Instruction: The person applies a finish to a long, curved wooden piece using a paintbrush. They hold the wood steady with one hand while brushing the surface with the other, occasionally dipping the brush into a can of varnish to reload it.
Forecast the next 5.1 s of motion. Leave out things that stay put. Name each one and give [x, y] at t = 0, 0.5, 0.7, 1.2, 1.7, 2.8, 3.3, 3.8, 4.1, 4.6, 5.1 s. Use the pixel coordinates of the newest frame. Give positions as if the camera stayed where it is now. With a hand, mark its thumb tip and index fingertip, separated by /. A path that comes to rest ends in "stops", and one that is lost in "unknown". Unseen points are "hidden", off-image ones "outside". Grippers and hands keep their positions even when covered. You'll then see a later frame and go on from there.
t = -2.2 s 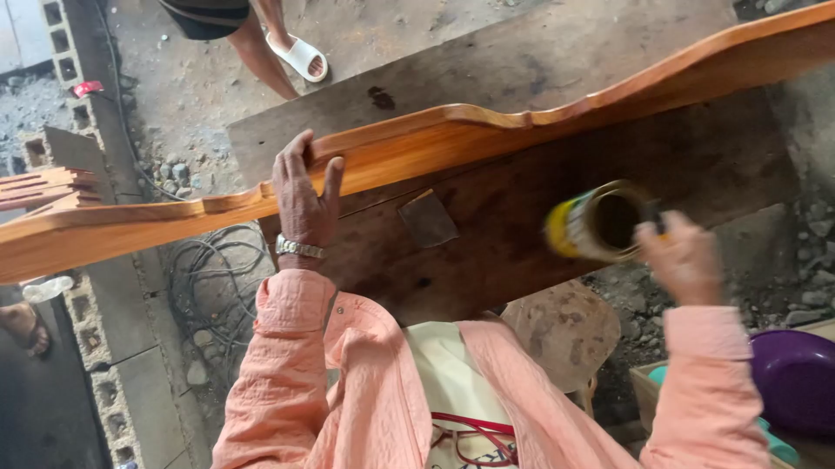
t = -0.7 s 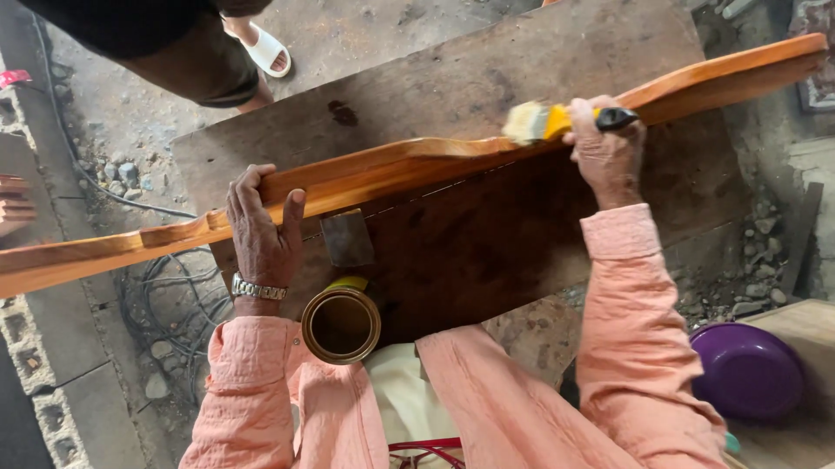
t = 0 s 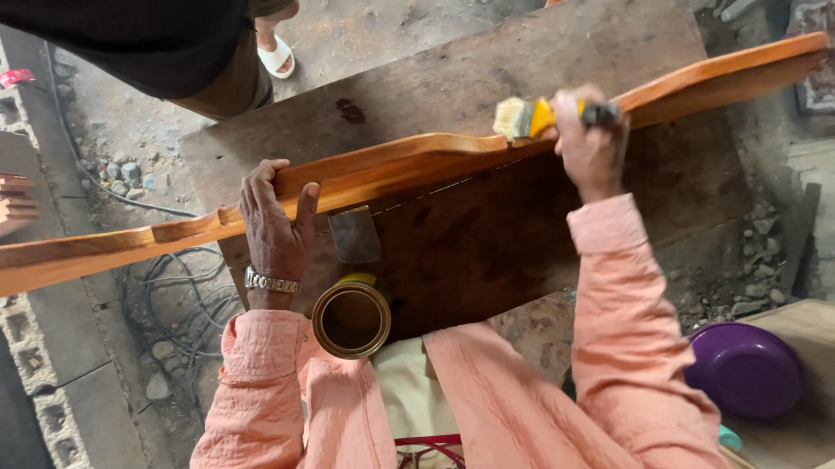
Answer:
yellow-handled paintbrush: [545, 117] [573, 154] [566, 144] [569, 153] [567, 136] [535, 165] [532, 165] [548, 147] [544, 157] [612, 143] [624, 130]
right hand: [559, 95]/[558, 110] [576, 159]/[580, 169] [603, 137]/[596, 152] [622, 116]/[609, 131] [588, 115]/[583, 127] [559, 171]/[540, 181] [552, 163]/[545, 178] [557, 118]/[563, 140] [563, 141]/[563, 166] [630, 135]/[623, 154] [647, 84]/[649, 123]

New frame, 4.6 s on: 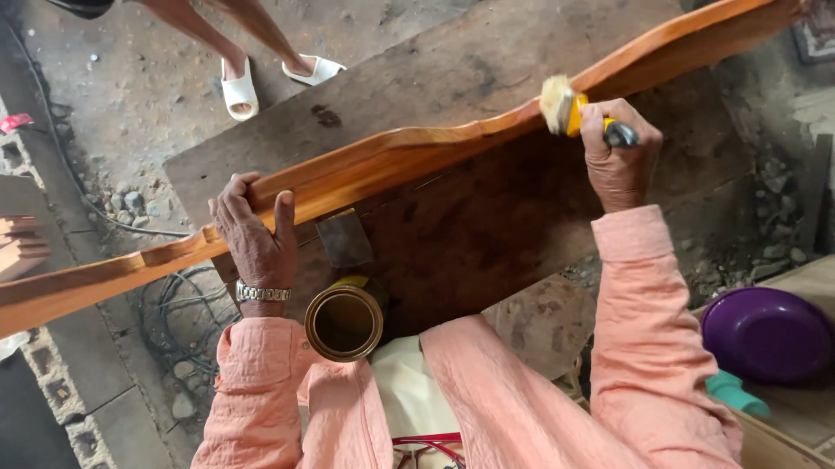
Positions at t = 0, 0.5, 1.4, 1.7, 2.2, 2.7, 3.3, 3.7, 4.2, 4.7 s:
yellow-handled paintbrush: [578, 115] [591, 100] [590, 99] [564, 119] [544, 127] [550, 124] [523, 124] [525, 129] [506, 133] [491, 140]
right hand: [594, 105]/[591, 124] [607, 50]/[615, 90] [601, 105]/[600, 118] [562, 125]/[564, 138] [538, 132]/[544, 143] [555, 130]/[552, 132] [521, 136]/[522, 151] [556, 101]/[560, 122] [515, 138]/[510, 156] [495, 144]/[496, 148]

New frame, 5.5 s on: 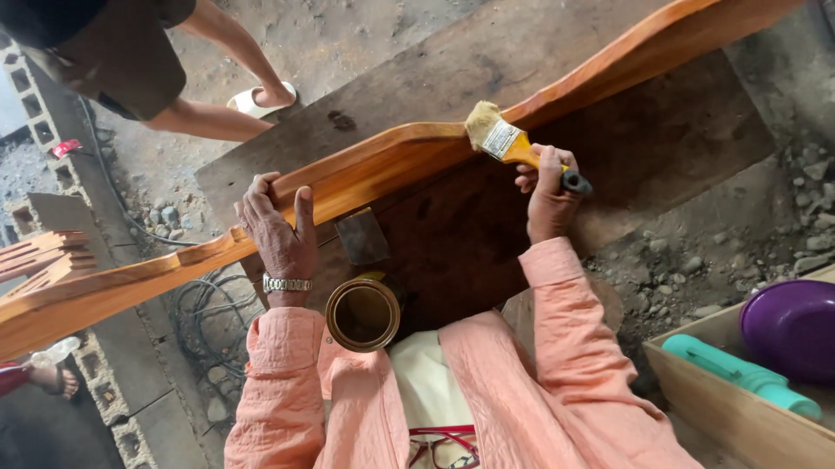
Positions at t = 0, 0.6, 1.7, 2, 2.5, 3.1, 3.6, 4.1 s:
yellow-handled paintbrush: [519, 149] [608, 85] [627, 93] [761, 19] [659, 77] [681, 40] [618, 148] [682, 276]
left hand: [306, 190]/[276, 178] [299, 188]/[276, 178] [319, 186]/[284, 160] [321, 179]/[299, 166] [325, 183]/[304, 161] [334, 185]/[280, 151] [335, 188]/[290, 158] [334, 184]/[292, 161]
right hand: [551, 149]/[538, 152] [614, 88]/[616, 98] [636, 96]/[630, 108] [811, 20]/[781, 30] [695, 69]/[679, 85] [708, 42]/[686, 65] [638, 141]/[629, 159] [724, 289]/[702, 284]

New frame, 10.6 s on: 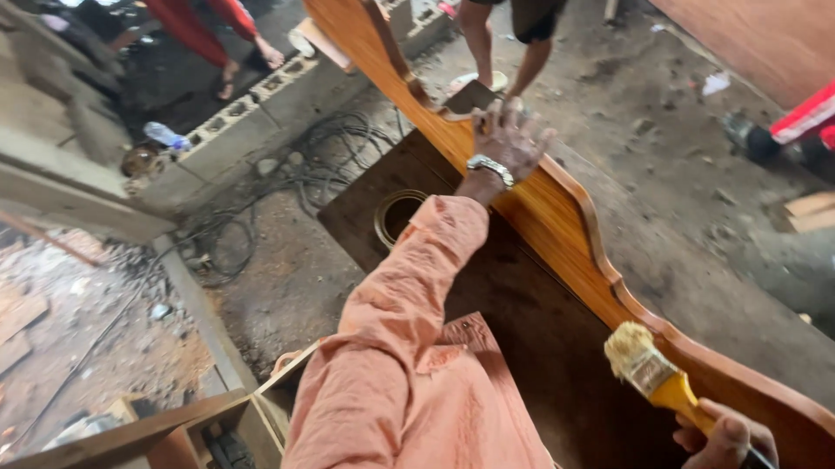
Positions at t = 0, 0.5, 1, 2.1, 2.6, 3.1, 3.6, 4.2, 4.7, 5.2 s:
long curved wooden board: [541, 215] [530, 196] [510, 177] [523, 171] [518, 174] [511, 168] [514, 176] stops
yellow-handled paintbrush: [675, 392] [623, 315] hidden [593, 238] [552, 191] [521, 136] [534, 149] [548, 171] [560, 168] [524, 135]
left hand: [551, 133]/[539, 114] [517, 115]/[505, 87] [497, 115]/[505, 97] [488, 151]/[496, 101] [474, 165]/[482, 110] [454, 164]/[480, 108] [459, 169]/[480, 110] [467, 175]/[480, 112] [472, 166]/[476, 111] [466, 153]/[469, 116]
right hand: [742, 410]/[709, 402] [636, 332]/[634, 331] unknown

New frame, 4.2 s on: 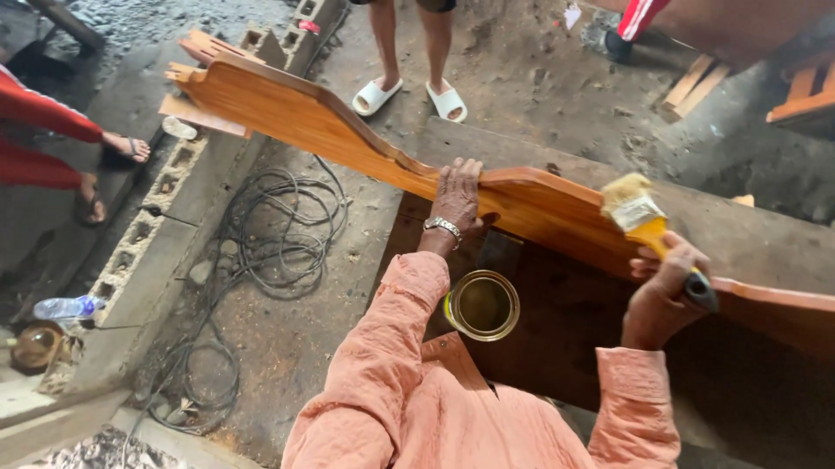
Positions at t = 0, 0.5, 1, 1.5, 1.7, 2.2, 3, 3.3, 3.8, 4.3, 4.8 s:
long curved wooden board: [541, 212] [543, 212] [545, 213] [545, 206] [552, 205] [538, 203] [507, 178] [505, 180] [520, 183] [532, 186] [533, 187]
yellow-handled paintbrush: [650, 233] [646, 220] [605, 204] [552, 183] [503, 169] [437, 169] [407, 162] [412, 163] [407, 156] [418, 147] [434, 161]
left hand: [483, 222]/[480, 163] [491, 215]/[479, 165] [483, 207]/[472, 171] [445, 203]/[451, 156] [438, 201]/[442, 160] [408, 190]/[408, 157] [353, 118]/[347, 73] [330, 117]/[315, 67] [324, 133]/[317, 69] stops
right hand: [682, 248]/[667, 238] [681, 230]/[665, 225] [643, 212]/[629, 210] [568, 194]/[564, 189] [517, 179]/[514, 174] [442, 172]/[439, 173] [417, 164]/[414, 163] [421, 164]/[419, 162] [408, 162]/[408, 163] [417, 149]/[416, 156] [437, 159]/[438, 166]

